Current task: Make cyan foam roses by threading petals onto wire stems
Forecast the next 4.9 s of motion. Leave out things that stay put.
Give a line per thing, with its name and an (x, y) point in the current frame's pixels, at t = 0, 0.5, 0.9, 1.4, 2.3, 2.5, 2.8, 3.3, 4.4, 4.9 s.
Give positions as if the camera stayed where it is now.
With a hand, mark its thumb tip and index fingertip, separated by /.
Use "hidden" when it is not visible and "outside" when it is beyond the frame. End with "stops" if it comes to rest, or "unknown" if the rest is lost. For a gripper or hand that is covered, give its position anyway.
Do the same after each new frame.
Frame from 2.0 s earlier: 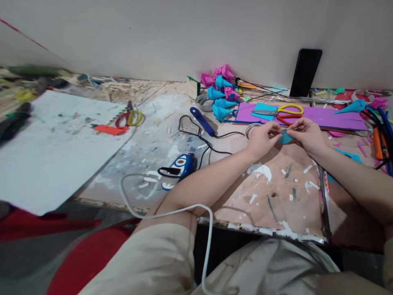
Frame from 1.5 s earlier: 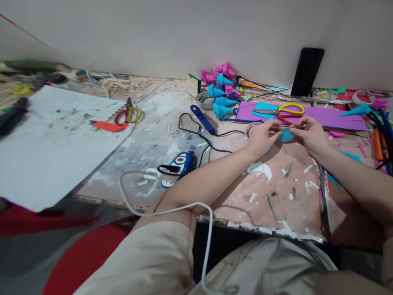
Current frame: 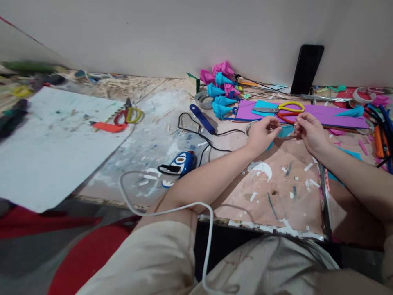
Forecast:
cyan foam rose on wire stem: (354, 112) (353, 111) (353, 111) (352, 111) (350, 113) (350, 114) (348, 115) (346, 114) (346, 118) (349, 119)
cyan foam petal: (286, 131) (286, 130) (284, 130) (284, 129) (283, 127) (282, 127) (281, 126) (280, 125) (279, 125) (271, 119)
left hand: (279, 128)/(279, 124) (278, 132)/(280, 121) (273, 135)/(280, 122) (284, 137)/(283, 121) (275, 131)/(279, 122) (275, 130)/(278, 121) (274, 130)/(278, 121) (279, 128)/(279, 122) (275, 126)/(276, 120) (267, 120)/(267, 115)
right hand: (292, 118)/(299, 120) (294, 119)/(301, 120) (293, 119)/(301, 120) (294, 119)/(301, 120) (294, 120)/(302, 119) (297, 118)/(304, 119) (297, 118)/(303, 119) (295, 118)/(303, 119) (301, 109)/(306, 119) (321, 99)/(309, 117)

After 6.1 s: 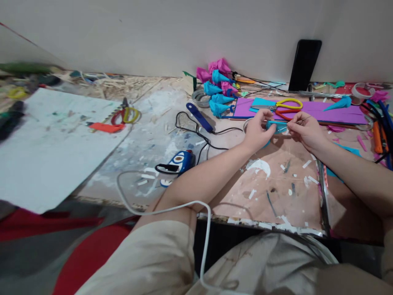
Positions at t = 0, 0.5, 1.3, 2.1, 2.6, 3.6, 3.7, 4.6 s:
cyan foam rose on wire stem: (341, 103) (339, 99) (339, 101) (342, 100) (342, 100) (352, 115) (354, 114) (355, 111)
left hand: (273, 126)/(272, 116) (274, 126)/(272, 115) (271, 123)/(268, 112) (280, 131)/(279, 126) (280, 129)/(277, 126) (282, 128)/(277, 124) (282, 129)/(277, 125) (291, 130)/(278, 115)
right hand: (284, 123)/(294, 123) (285, 121)/(293, 122) (288, 119)/(292, 121) (292, 114)/(298, 116) (291, 115)/(297, 117) (283, 131)/(294, 122) stops

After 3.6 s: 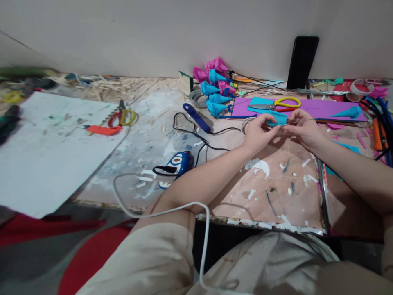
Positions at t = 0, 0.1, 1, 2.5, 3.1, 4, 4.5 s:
cyan foam rose on wire stem: (351, 112) (353, 111) (354, 108) (349, 100) (350, 101) (327, 99) (331, 87)
cyan foam petal: (278, 120) (279, 120) (279, 130) (279, 125) (283, 148) (282, 142) (276, 130)
left hand: (281, 126)/(275, 123) (281, 127)/(276, 123) (289, 129)/(277, 114) (286, 133)/(279, 119) (280, 133)/(283, 127) (278, 142)/(286, 129) (275, 127)/(271, 112)
right hand: (281, 129)/(292, 120) (280, 130)/(292, 120) (281, 132)/(291, 120) (289, 113)/(291, 117) (290, 110)/(292, 118) (294, 123)/(300, 118) (278, 130)/(287, 125)

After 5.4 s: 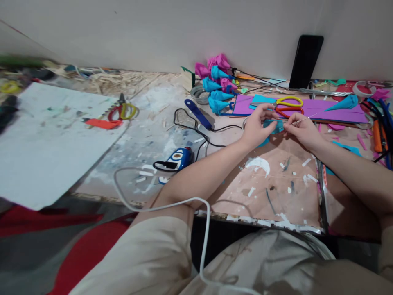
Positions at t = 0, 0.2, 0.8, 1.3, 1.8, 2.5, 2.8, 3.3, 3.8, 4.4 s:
cyan foam rose on wire stem: (346, 103) (350, 102) (354, 104) (354, 104) (354, 105) (351, 110) (351, 109) (349, 104) (349, 104) (352, 111)
cyan foam petal: (276, 125) (277, 121) (280, 118) (281, 120) (280, 120) (285, 116) (285, 115) (280, 118) stops
left hand: (275, 123)/(273, 109) (279, 124)/(273, 109) (282, 124)/(272, 114) (281, 127)/(273, 116) (275, 124)/(272, 114) (279, 126)/(273, 124) (280, 128)/(279, 122) (281, 127)/(275, 123) stops
right hand: (281, 125)/(289, 126) (287, 121)/(293, 121) (284, 122)/(294, 118) (281, 125)/(293, 121) (283, 122)/(293, 120) (289, 116)/(299, 116) (289, 116)/(298, 116) (286, 120)/(293, 120) (285, 121)/(293, 120) (285, 124)/(295, 123)

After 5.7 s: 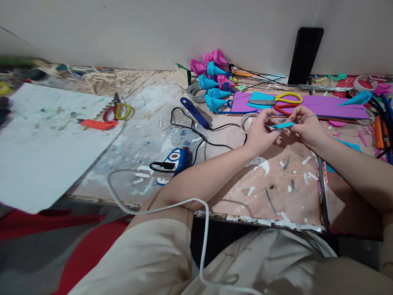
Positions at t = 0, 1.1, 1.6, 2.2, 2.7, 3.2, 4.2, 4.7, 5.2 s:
cyan foam rose on wire stem: (359, 98) (356, 96) (356, 99) (356, 98) (355, 99) (355, 99) (356, 100) (360, 94) (373, 105)
cyan foam petal: (282, 125) (280, 122) (279, 119) (279, 119) (279, 120) (279, 120) (280, 118) (277, 120) (275, 116)
left hand: (280, 131)/(277, 117) (279, 126)/(278, 116) (280, 123)/(276, 114) (280, 121)/(275, 115) (283, 126)/(275, 114) (284, 123)/(275, 115) (275, 120)/(272, 115) (270, 116)/(269, 113) (266, 115)/(266, 111)
right hand: (281, 128)/(293, 119) (281, 125)/(293, 119) (282, 123)/(293, 120) (281, 122)/(293, 120) (282, 122)/(294, 120) (281, 120)/(294, 120) (285, 114)/(295, 117) (307, 95)/(301, 115) (327, 88)/(317, 114)

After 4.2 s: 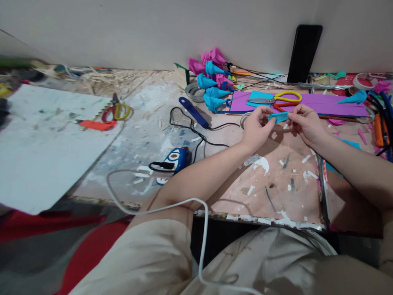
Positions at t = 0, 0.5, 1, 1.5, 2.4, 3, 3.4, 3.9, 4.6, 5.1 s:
cyan foam rose on wire stem: (356, 98) (359, 92) (372, 102) (376, 109) (366, 97) (377, 109) (351, 154) (354, 145) (351, 150) (344, 155)
cyan foam petal: (279, 117) (277, 118) (274, 115) (274, 114) (272, 110) (281, 118) (282, 122) (284, 118) (283, 116) (282, 114)
left hand: (274, 119)/(272, 114) (269, 115)/(268, 112) (266, 113)/(265, 110) (263, 111)/(262, 108) (263, 108)/(259, 106) (271, 117)/(269, 110) (273, 121)/(273, 113) (283, 127)/(277, 120) (280, 123)/(277, 123) (278, 122)/(276, 122)
right hand: (284, 113)/(295, 116) (306, 93)/(301, 113) (326, 86)/(316, 112) (337, 90)/(319, 112) (320, 88)/(306, 114) (303, 99)/(297, 110) (278, 123)/(282, 122) (284, 115)/(285, 118) (283, 116)/(286, 116) (280, 115)/(286, 116)

